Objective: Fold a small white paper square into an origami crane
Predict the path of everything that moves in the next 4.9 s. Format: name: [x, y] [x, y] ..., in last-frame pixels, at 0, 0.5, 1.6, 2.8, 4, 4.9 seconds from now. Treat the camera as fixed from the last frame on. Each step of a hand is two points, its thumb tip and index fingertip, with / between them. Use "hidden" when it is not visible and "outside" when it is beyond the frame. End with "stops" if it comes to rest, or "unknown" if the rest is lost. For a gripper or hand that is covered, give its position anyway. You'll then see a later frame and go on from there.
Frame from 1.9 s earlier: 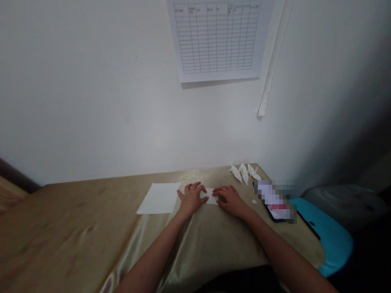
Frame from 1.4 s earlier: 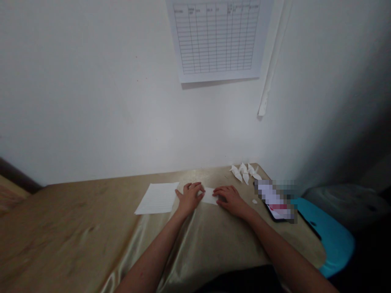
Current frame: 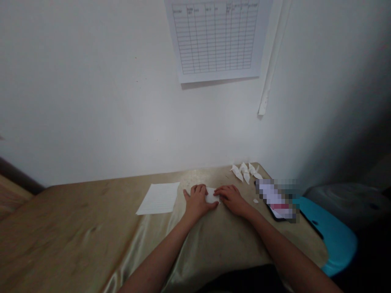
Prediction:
left hand: [217, 203]/[208, 194] [210, 200]/[207, 195] [210, 198]/[208, 187] [210, 196]/[211, 191] [217, 205]/[213, 193] [215, 205]/[218, 194]

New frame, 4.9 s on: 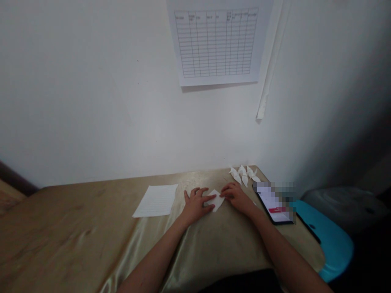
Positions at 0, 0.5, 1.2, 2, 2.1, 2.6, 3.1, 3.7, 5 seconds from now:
right hand: [227, 197]/[219, 197] [221, 197]/[219, 198] [219, 196]/[218, 197] [218, 195]/[219, 197] [218, 196]/[218, 197] [218, 196]/[219, 197] [219, 196]/[216, 194] [222, 199]/[217, 195] [224, 196]/[218, 194]

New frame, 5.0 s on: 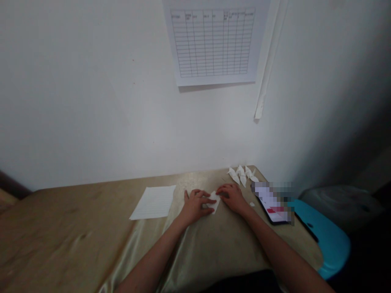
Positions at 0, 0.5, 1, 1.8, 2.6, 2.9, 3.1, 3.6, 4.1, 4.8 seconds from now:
right hand: [222, 196]/[216, 195] [224, 194]/[216, 195] [220, 196]/[216, 195] [216, 210]/[215, 195] [217, 206]/[216, 195] [221, 198]/[216, 195] [222, 196]/[216, 194] [223, 193]/[217, 194] [217, 204]/[212, 198] [218, 200]/[212, 200]

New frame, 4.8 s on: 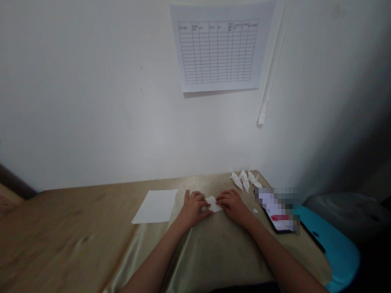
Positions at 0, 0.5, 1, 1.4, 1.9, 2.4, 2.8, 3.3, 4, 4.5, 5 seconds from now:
left hand: [212, 214]/[211, 207] [213, 211]/[211, 208] [211, 206]/[209, 208] [211, 204]/[210, 204] [211, 204]/[210, 205] [211, 205]/[211, 205] [211, 205]/[211, 204] [211, 205]/[211, 204] [214, 206]/[211, 206] [214, 206]/[211, 203] [210, 207]/[212, 203]

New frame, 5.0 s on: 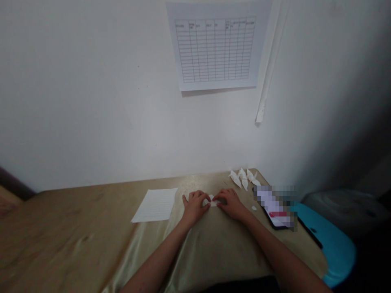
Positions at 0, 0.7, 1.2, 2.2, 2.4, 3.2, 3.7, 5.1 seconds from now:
left hand: [209, 205]/[211, 201] [206, 206]/[210, 202] [205, 202]/[208, 200] [217, 211]/[210, 202] [220, 213]/[210, 202] [207, 201]/[209, 201] [212, 210]/[210, 201] [210, 207]/[211, 196]
right hand: [218, 205]/[213, 201] [228, 206]/[214, 202] [222, 204]/[216, 206] [219, 205]/[213, 203] [220, 205]/[214, 202] [220, 199]/[213, 198] [219, 208]/[214, 198] [219, 204]/[215, 197]

